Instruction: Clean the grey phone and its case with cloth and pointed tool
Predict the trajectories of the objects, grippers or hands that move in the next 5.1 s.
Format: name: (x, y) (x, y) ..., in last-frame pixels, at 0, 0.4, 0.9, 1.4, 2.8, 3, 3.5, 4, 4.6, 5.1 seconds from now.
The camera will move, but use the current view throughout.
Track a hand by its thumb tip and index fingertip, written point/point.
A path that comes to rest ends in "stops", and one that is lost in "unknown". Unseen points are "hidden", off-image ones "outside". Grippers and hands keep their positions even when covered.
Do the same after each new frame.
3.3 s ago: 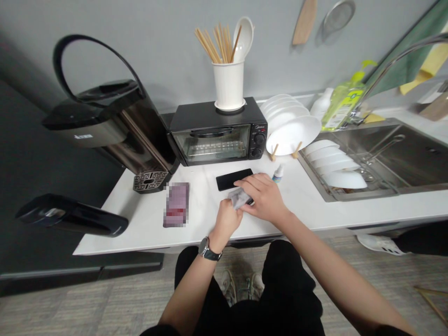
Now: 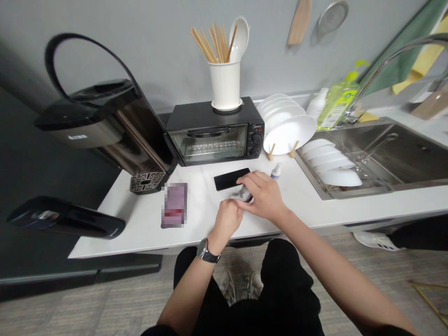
grey cleaning cloth: (245, 194) (235, 194) (248, 191) (239, 202) (241, 192) (236, 191) (241, 195) (235, 198) (273, 188) (268, 193)
translucent grey phone case with black rim: (248, 199) hidden hidden hidden hidden hidden (250, 194) (247, 199) (243, 205) (242, 208)
right hand: (234, 196)/(238, 186) (231, 193)/(238, 195) (233, 191)/(245, 188) (232, 200)/(232, 191) (231, 194)/(241, 183) (233, 192)/(241, 189) (234, 193)/(241, 186) (237, 197)/(230, 194) (275, 179)/(271, 190) (271, 203)/(270, 190)

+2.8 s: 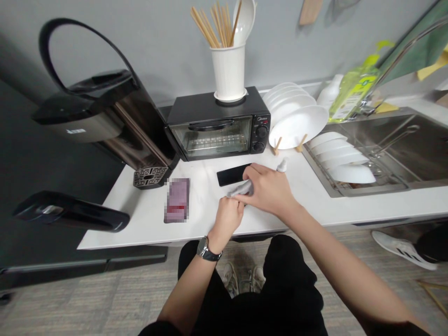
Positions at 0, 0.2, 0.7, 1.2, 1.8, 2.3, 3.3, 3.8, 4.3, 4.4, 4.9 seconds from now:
grey cleaning cloth: (244, 189) (238, 187) (243, 191) (238, 194) (278, 185) (273, 189) (267, 204) (247, 195) (261, 204) (267, 200) (251, 195)
translucent grey phone case with black rim: hidden hidden (254, 190) (250, 195) (246, 201) (245, 204) (243, 205) (247, 202) (241, 201) stops
left hand: (238, 201)/(244, 206) (238, 201)/(243, 209) (239, 199)/(245, 202) (237, 203)/(243, 208) (241, 210)/(245, 194) (234, 213)/(230, 186) (237, 220)/(228, 187) (230, 216)/(222, 186) (235, 218)/(220, 186) (236, 219)/(220, 186) (232, 215)/(217, 186)
right hand: (234, 190)/(244, 179) (236, 188)/(244, 186) (236, 189)/(244, 182) (239, 193)/(232, 190) (280, 175)/(276, 187) (275, 200)/(275, 187) (263, 224)/(258, 205) (235, 209)/(231, 196) (258, 222)/(251, 204) (264, 215)/(259, 198) (236, 201)/(234, 190)

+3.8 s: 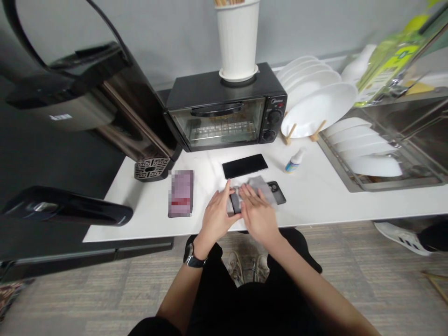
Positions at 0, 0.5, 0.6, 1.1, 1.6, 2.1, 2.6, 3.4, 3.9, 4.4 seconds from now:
grey cleaning cloth: (258, 189) (273, 199) (280, 195) (261, 189) (259, 203) (278, 185) (249, 194) (279, 186) (246, 194) (276, 192)
left hand: (239, 211)/(230, 179) (244, 214)/(227, 179) (244, 214)/(227, 179) (240, 210)/(224, 179) (240, 212)/(226, 179) (244, 213)/(230, 179) (228, 206)/(224, 180) (242, 213)/(232, 179) (227, 208)/(224, 181) (242, 214)/(229, 179)
right hand: (244, 204)/(240, 190) (269, 218)/(262, 200) (275, 211)/(270, 193) (245, 196)/(243, 184) (256, 222)/(246, 206) (270, 195)/(269, 179) (230, 206)/(229, 190) (267, 193)/(266, 180) (232, 215)/(227, 195) (269, 206)/(265, 187)

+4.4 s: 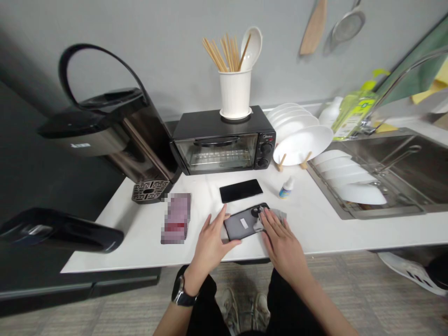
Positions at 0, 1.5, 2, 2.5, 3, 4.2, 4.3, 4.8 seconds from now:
grey cleaning cloth: (272, 217) (258, 210) (240, 228) (260, 206) (239, 215) (238, 216) (239, 223) (264, 211)
left hand: (238, 240)/(226, 203) (238, 239)/(227, 204) (231, 236)/(223, 204) (240, 241)/(226, 203) (226, 233)/(223, 204) (228, 236)/(225, 204) (231, 237)/(224, 204) (241, 241)/(229, 203)
right hand: (265, 232)/(261, 213) (255, 217)/(253, 201) (239, 250)/(230, 231) (268, 214)/(264, 198) (229, 235)/(226, 215) (233, 236)/(224, 214) (238, 245)/(224, 224) (272, 220)/(260, 205)

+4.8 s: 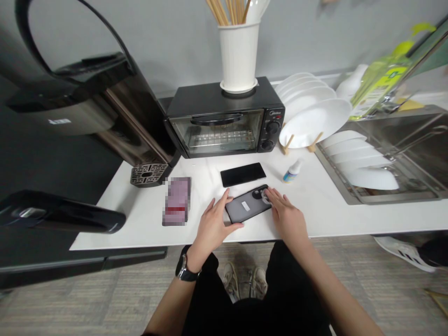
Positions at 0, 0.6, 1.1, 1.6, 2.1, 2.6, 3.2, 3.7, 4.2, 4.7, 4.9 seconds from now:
grey cleaning cloth: (266, 196) (238, 208) (261, 196) (273, 206) (252, 207) (265, 200) (283, 191) (242, 212) (279, 207) (239, 211) (241, 222)
translucent grey phone case with black rim: (249, 204) (251, 203) (249, 207) (254, 205) (257, 196) (255, 182) stops
grey smartphone with barcode sticker: (243, 175) (243, 175) (243, 175) (244, 174) (237, 164) (253, 214) (260, 216) (262, 215) (254, 215) (261, 213) (259, 214)
left hand: (241, 225)/(229, 188) (234, 220)/(224, 188) (241, 223)/(231, 189) (241, 199)/(237, 174) (230, 178)/(230, 171) (254, 221)/(249, 211) (252, 236)/(248, 207) (242, 233)/(233, 201) (248, 238)/(236, 201) (230, 230)/(232, 204) (236, 233)/(231, 204)
right hand: (274, 205)/(262, 190) (241, 227)/(225, 209) (267, 201)/(256, 189) (280, 213)/(268, 204) (259, 212)/(250, 201) (278, 196)/(269, 204) (284, 201)/(278, 193) (244, 227)/(237, 210) (275, 226)/(273, 210) (232, 234)/(232, 211) (239, 250)/(236, 228)

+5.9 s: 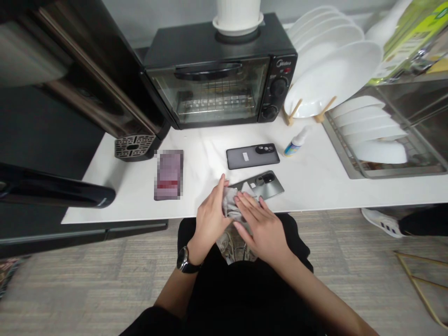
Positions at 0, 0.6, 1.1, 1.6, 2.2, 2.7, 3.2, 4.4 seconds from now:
grey cleaning cloth: (237, 201) (236, 188) (257, 199) (241, 187) (265, 192) (253, 178) (237, 202) (263, 193)
grey smartphone with barcode sticker: (256, 189) (258, 186) (253, 189) (262, 184) (249, 192) (241, 188) (258, 184) (249, 186)
left hand: (231, 208)/(225, 175) (233, 205)/(225, 175) (240, 210)/(228, 176) (238, 207)/(227, 176) (242, 210)/(231, 175) (242, 206)/(231, 171) (234, 207)/(230, 174) (240, 209)/(235, 173)
right hand: (238, 223)/(235, 200) (232, 207)/(234, 183) (258, 218)/(258, 193) (232, 207)/(238, 180) (270, 207)/(269, 184) (251, 188)/(256, 167) (239, 222)/(230, 202) (269, 206)/(266, 184)

